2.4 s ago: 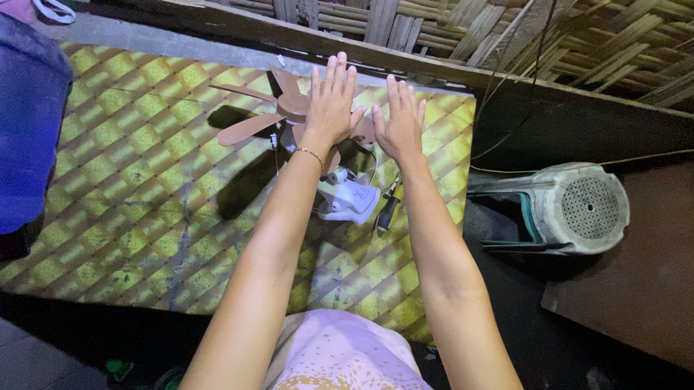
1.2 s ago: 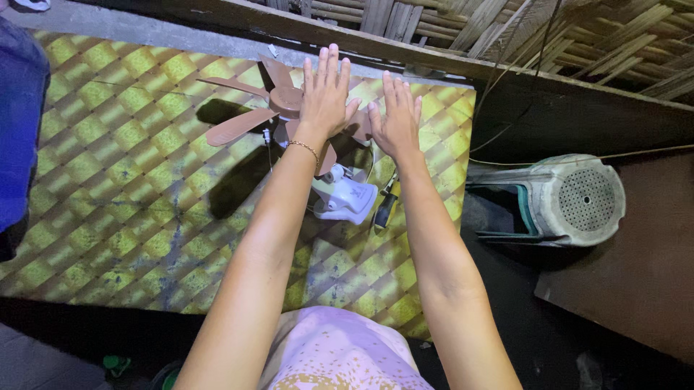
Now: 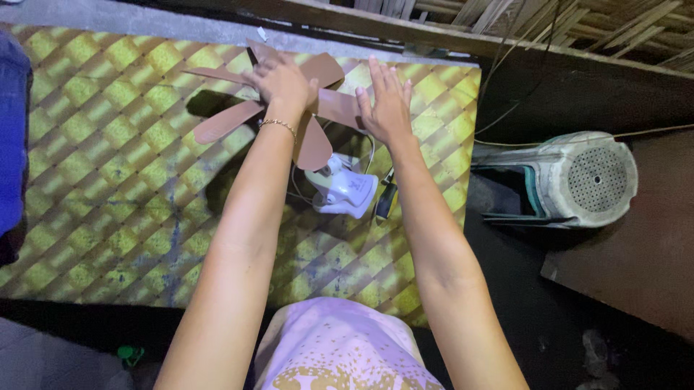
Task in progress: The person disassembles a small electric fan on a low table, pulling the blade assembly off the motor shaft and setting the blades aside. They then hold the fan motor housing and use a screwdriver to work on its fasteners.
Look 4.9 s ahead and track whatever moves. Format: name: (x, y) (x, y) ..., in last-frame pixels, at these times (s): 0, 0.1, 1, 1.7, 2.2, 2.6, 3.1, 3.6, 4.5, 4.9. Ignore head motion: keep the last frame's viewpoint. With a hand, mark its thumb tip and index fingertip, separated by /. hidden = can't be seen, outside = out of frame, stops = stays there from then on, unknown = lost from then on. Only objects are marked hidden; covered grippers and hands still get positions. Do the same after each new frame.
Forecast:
small electric fan with white clip base: (301, 130) (301, 129) (315, 131) (339, 113) (342, 115) stops
pinkish-brown plastic fan blade: (340, 108) (338, 108) (356, 126) (423, 103) (420, 109) (415, 115) (417, 117) stops
pinkish-brown plastic fan blade: (322, 71) (321, 72) (344, 80) (403, 30) (409, 37) (406, 39) (405, 42) (404, 43) stops
left hand: (316, 82)/(274, 47) (309, 90)/(272, 58) (336, 101)/(307, 60) (368, 105)/(371, 55) (372, 112)/(368, 56) (368, 119)/(362, 63) (371, 120)/(358, 63) (362, 115)/(357, 62) (364, 116)/(361, 65) (366, 116)/(363, 65)
right hand: (359, 90)/(374, 55) (360, 91)/(375, 57) (362, 89)/(364, 68) (382, 77)/(392, 88) (388, 96)/(390, 88) (375, 125)/(385, 81) (371, 122)/(383, 88) (371, 123)/(374, 91) (367, 117)/(373, 93) (370, 116)/(376, 94)

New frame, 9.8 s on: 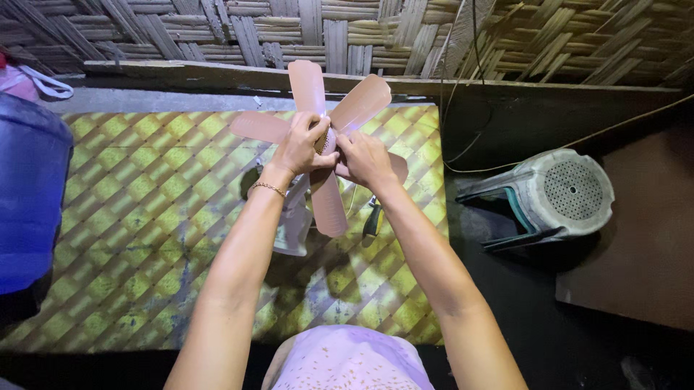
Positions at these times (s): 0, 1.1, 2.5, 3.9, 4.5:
small electric fan with white clip base: (314, 163) (316, 170) (315, 174) stops
left hand: (333, 156)/(328, 120) (337, 178)/(340, 135) (329, 181)/(339, 133) (328, 185)/(343, 138) (325, 186)/(338, 141)
right hand: (335, 159)/(343, 145) (346, 167)/(349, 147) (342, 167)/(343, 142) (347, 176)/(340, 149) (341, 173)/(337, 148)

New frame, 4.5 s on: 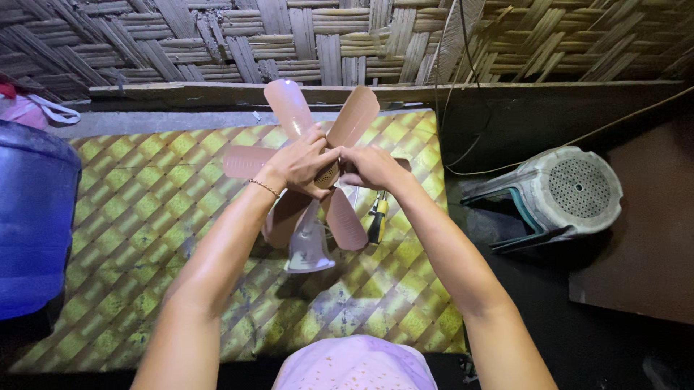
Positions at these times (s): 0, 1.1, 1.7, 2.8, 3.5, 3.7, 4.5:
small electric fan with white clip base: (319, 188) (310, 176) (311, 171) (321, 168) (324, 166) (322, 164) (307, 158)
pinkish-brown plastic fan blade: (382, 171) (357, 196) (337, 206) (343, 211) (345, 210) (342, 210) (359, 200)
pinkish-brown plastic fan blade: (354, 116) (366, 134) (367, 150) (383, 158) (386, 155) (382, 148) (360, 145)
left hand: (327, 195)/(339, 151) (331, 163)/(306, 116) (339, 156)/(313, 117) (349, 150)/(333, 127) (350, 148)/(335, 127) (348, 144)/(329, 125) (330, 136)/(308, 120)
right hand: (343, 182)/(337, 158) (328, 171)/(339, 176) (322, 172)/(324, 178) (331, 169)/(321, 182) (333, 169)/(322, 180) (333, 166)/(322, 179) (359, 168)/(353, 169)

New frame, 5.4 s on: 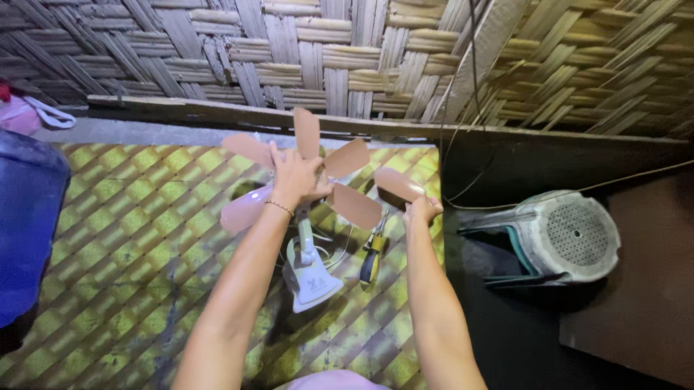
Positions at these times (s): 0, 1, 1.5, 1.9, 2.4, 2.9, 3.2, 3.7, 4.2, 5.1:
pinkish-brown plastic fan blade: (401, 187) (389, 220) (375, 255) stops
pinkish-brown plastic fan blade: (356, 206) (358, 235) (354, 242) (347, 246) (353, 242) (352, 240) (354, 241) (348, 243) stops
left hand: (335, 190)/(320, 164) (341, 207)/(339, 170) (336, 209)/(339, 173) (333, 210)/(331, 173) (341, 199)/(339, 171) (342, 187)/(336, 167) (348, 185)/(334, 165) (346, 189)/(341, 172) (343, 184)/(337, 171) (348, 183)/(342, 170)
right hand: (421, 185)/(435, 190) (394, 192)/(390, 201) (349, 200)/(330, 210) (328, 211)/(310, 217) (329, 215)/(321, 218) (333, 207)/(323, 214) (331, 207)/(324, 213) (329, 211)/(322, 218) (328, 208)/(320, 215) (332, 207)/(323, 213)

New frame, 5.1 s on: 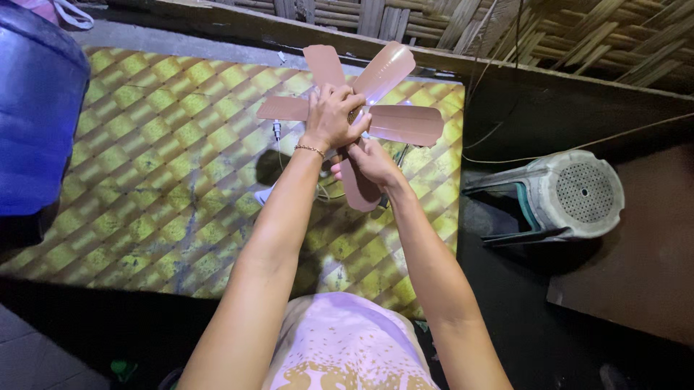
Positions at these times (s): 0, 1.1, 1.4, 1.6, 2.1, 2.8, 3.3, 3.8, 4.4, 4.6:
small electric fan with white clip base: (330, 132) (333, 136) (332, 137) (331, 136) (332, 136) (330, 134) (304, 131) (312, 136) (325, 149) (324, 158)
pinkish-brown plastic fan blade: (359, 182) (361, 185) (365, 185) (361, 182) (361, 184) (359, 182) (384, 195) (394, 181) (428, 133) (431, 130)
left hand: (368, 120)/(363, 105) (370, 123)/(365, 108) (368, 128)/(367, 110) (367, 121)/(363, 106) (368, 127)/(366, 109) (363, 120)/(361, 103) (331, 112)/(327, 94) (344, 118)/(342, 98) (358, 140)/(355, 118) (357, 152)/(354, 131)
right hand: (349, 144)/(339, 150) (353, 148)/(343, 150) (351, 152)/(340, 156) (351, 145)/(341, 152) (351, 149)/(340, 153) (348, 145)/(340, 149) (372, 164)/(362, 172) (383, 151)/(376, 154) (463, 112)/(468, 105) (455, 135)/(458, 141)

